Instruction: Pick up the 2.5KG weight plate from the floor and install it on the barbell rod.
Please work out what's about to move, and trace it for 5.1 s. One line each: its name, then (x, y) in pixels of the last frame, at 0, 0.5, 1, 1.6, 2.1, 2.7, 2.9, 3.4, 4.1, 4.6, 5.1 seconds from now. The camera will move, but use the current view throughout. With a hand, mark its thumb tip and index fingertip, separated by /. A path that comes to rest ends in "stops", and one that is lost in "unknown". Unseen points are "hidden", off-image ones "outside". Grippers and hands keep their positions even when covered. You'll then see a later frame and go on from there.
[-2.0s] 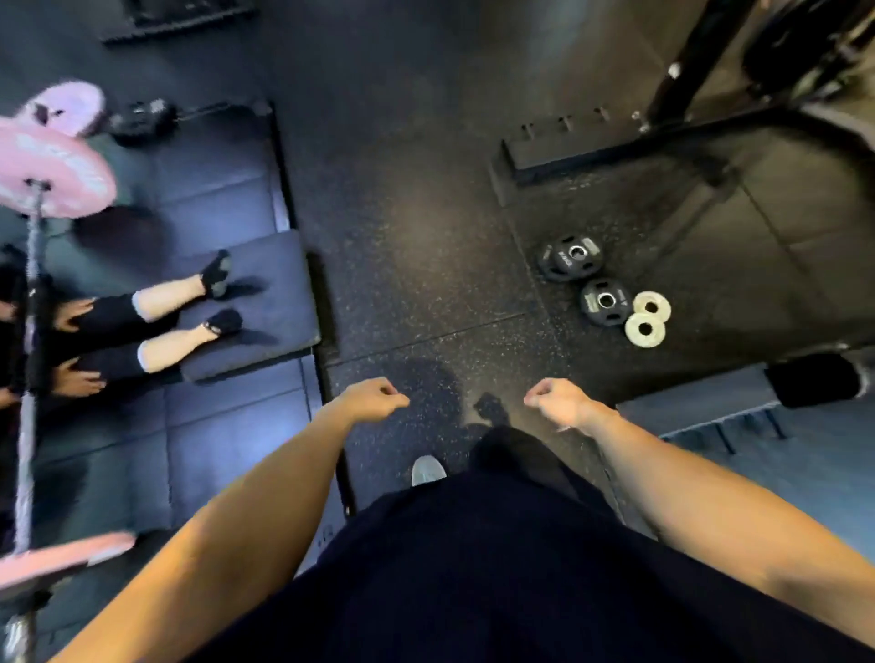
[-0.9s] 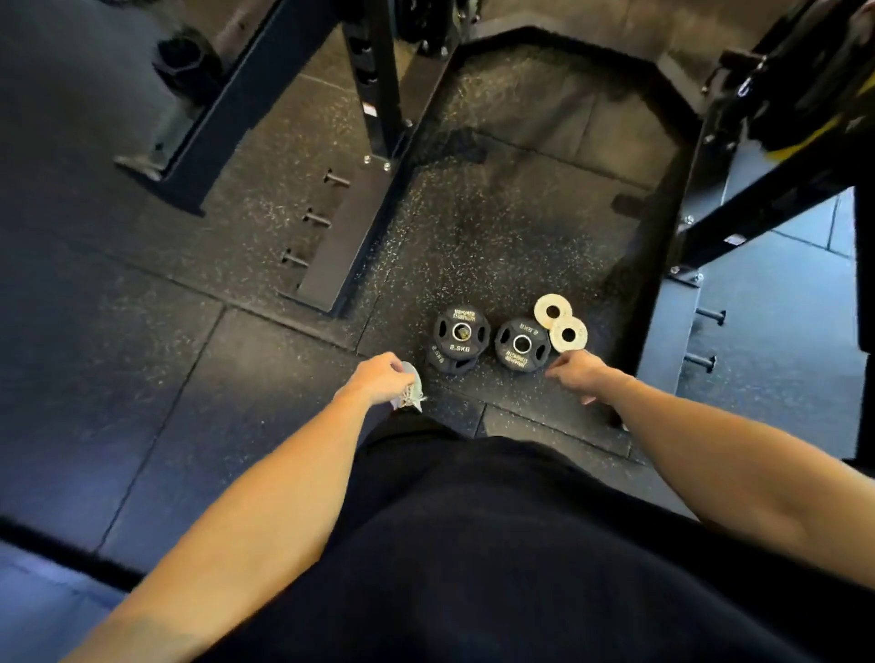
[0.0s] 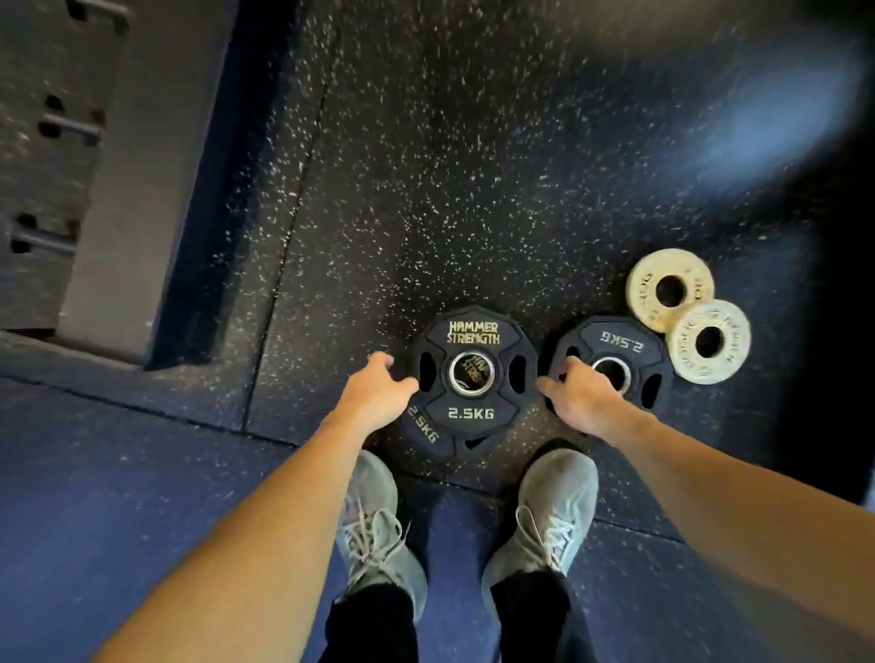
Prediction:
black 2.5KG Hammer Strength weight plate: (473, 372) (472, 386) outside hidden hidden hidden hidden hidden hidden hidden hidden
left hand: (415, 373)/(394, 356) (420, 368)/(404, 348) outside/(332, 591) unknown
right hand: (533, 375)/(551, 372) (525, 380)/(535, 381) outside/(771, 600) unknown

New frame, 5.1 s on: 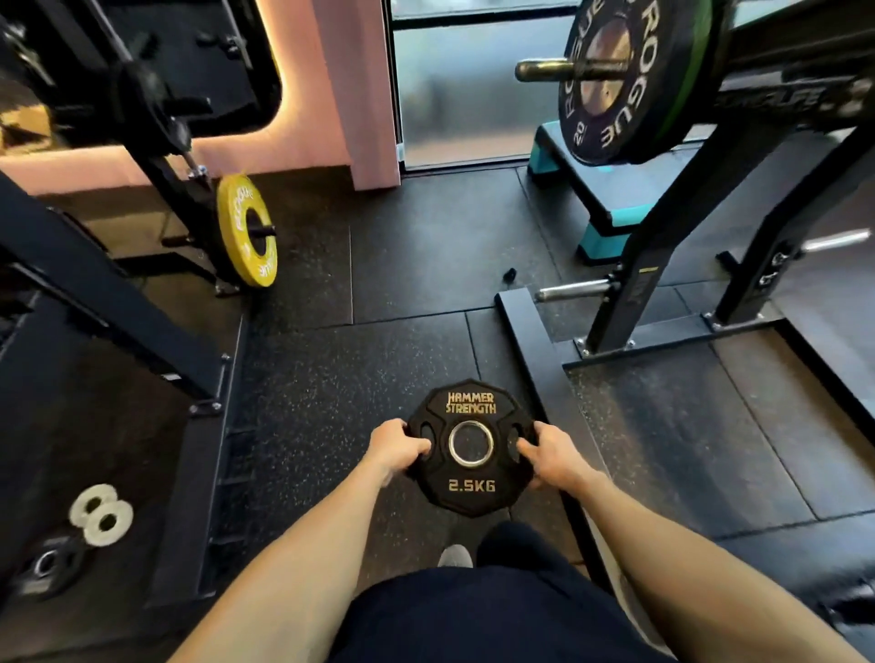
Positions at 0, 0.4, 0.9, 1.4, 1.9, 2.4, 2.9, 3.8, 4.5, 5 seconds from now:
black 2.5KG Hammer Strength weight plate: (470, 444) (467, 300) (459, 191) (421, 111) (372, 93) (328, 71) outside outside outside outside
left hand: (428, 448)/(422, 443) (435, 304)/(429, 302) (431, 187)/(427, 188) (399, 112)/(395, 112) (361, 98)/(352, 108) (329, 79)/(321, 86) outside outside outside outside
right hand: (517, 441)/(519, 443) (503, 294)/(504, 299) (487, 181)/(489, 187) (447, 105)/(450, 111) (383, 79)/(385, 83) (327, 57)/(328, 61) outside outside outside outside

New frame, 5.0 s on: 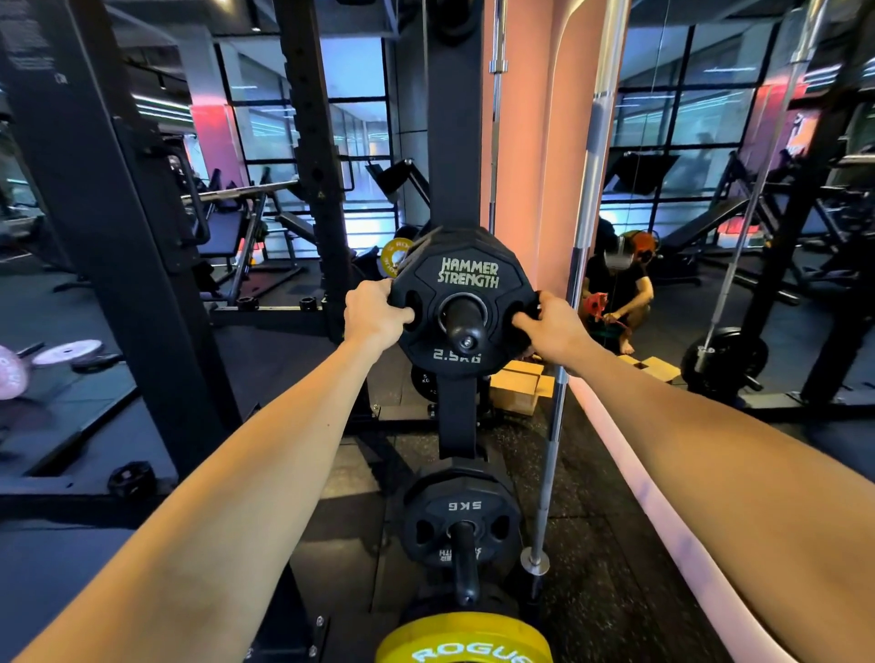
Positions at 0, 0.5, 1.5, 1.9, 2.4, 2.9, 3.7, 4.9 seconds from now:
left hand: (407, 316)/(409, 301) (409, 323)/(398, 301) outside outside outside outside outside outside
right hand: (513, 316)/(518, 305) (512, 318)/(522, 310) outside outside outside outside outside outside

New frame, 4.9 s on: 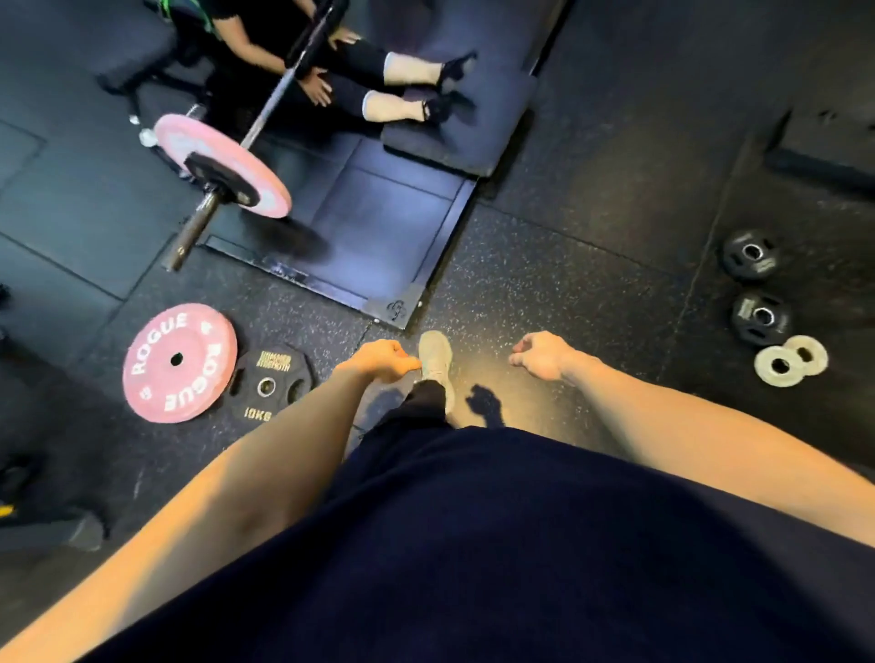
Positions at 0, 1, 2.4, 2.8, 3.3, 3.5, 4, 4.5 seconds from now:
black 2.5KG Hammer Strength weight plate: (751, 254) (751, 254) (751, 254) (751, 254) (747, 257) (748, 256) (778, 215) outside
left hand: (420, 354)/(403, 363) (652, 55)/(639, 65) outside (822, 187)/(818, 189) (768, 247)/(778, 252) (769, 246)/(781, 253) (795, 200)/(808, 206) outside
right hand: (509, 352)/(515, 346) (710, 101)/(710, 115) outside/(863, 153) (796, 226)/(780, 234) (734, 265)/(726, 277) (734, 266)/(729, 279) (768, 228)/(765, 239) outside

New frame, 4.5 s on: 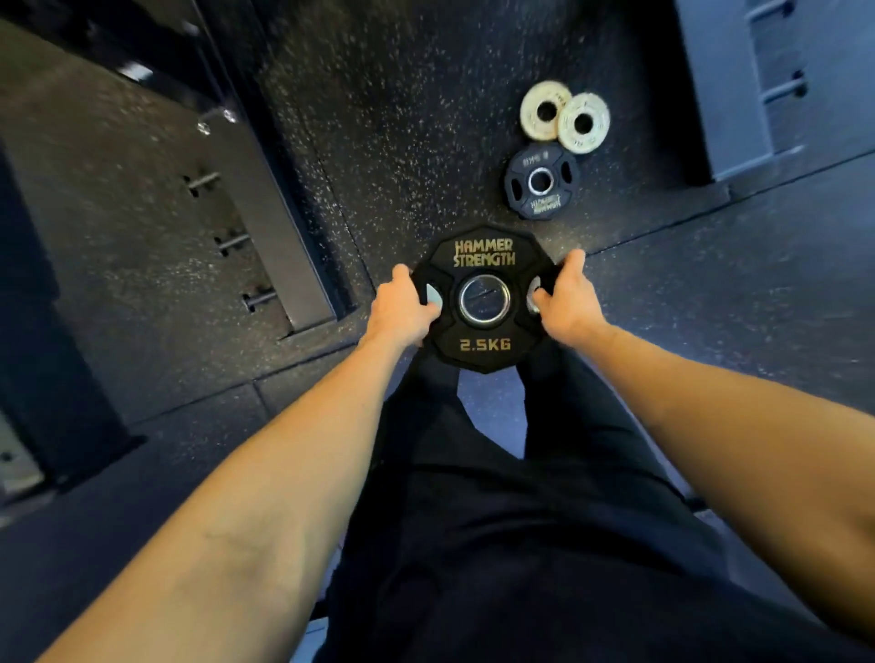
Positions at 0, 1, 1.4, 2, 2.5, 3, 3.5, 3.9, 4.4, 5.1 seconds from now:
black 2.5KG Hammer Strength weight plate: (484, 298) (546, 362) (699, 485) outside outside outside outside outside outside hidden
left hand: (435, 302)/(409, 286) (476, 344)/(456, 293) (653, 446)/(656, 385) outside outside outside outside outside outside unknown
right hand: (541, 287)/(557, 273) (628, 389)/(635, 382) (762, 541)/(753, 531) outside outside outside outside outside outside unknown

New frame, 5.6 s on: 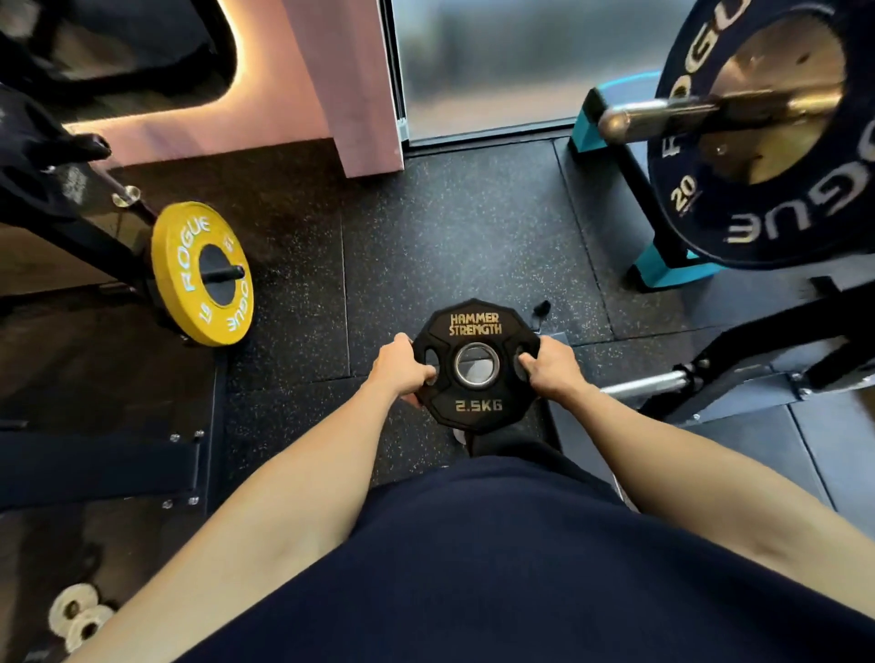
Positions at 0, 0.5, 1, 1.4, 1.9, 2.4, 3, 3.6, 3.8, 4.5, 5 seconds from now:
black 2.5KG Hammer Strength weight plate: (476, 364) (470, 235) (448, 173) (402, 126) (342, 110) outside outside outside outside outside outside
left hand: (431, 376)/(412, 355) (432, 243)/(414, 232) (412, 182)/(396, 175) (373, 138)/(354, 138) (334, 132)/(300, 151) (170, 13)/(147, 20) outside outside outside outside outside
right hand: (523, 356)/(532, 357) (510, 219)/(520, 224) (484, 154)/(491, 162) (430, 100)/(439, 106) (340, 72)/(342, 76) outside outside outside outside outside outside

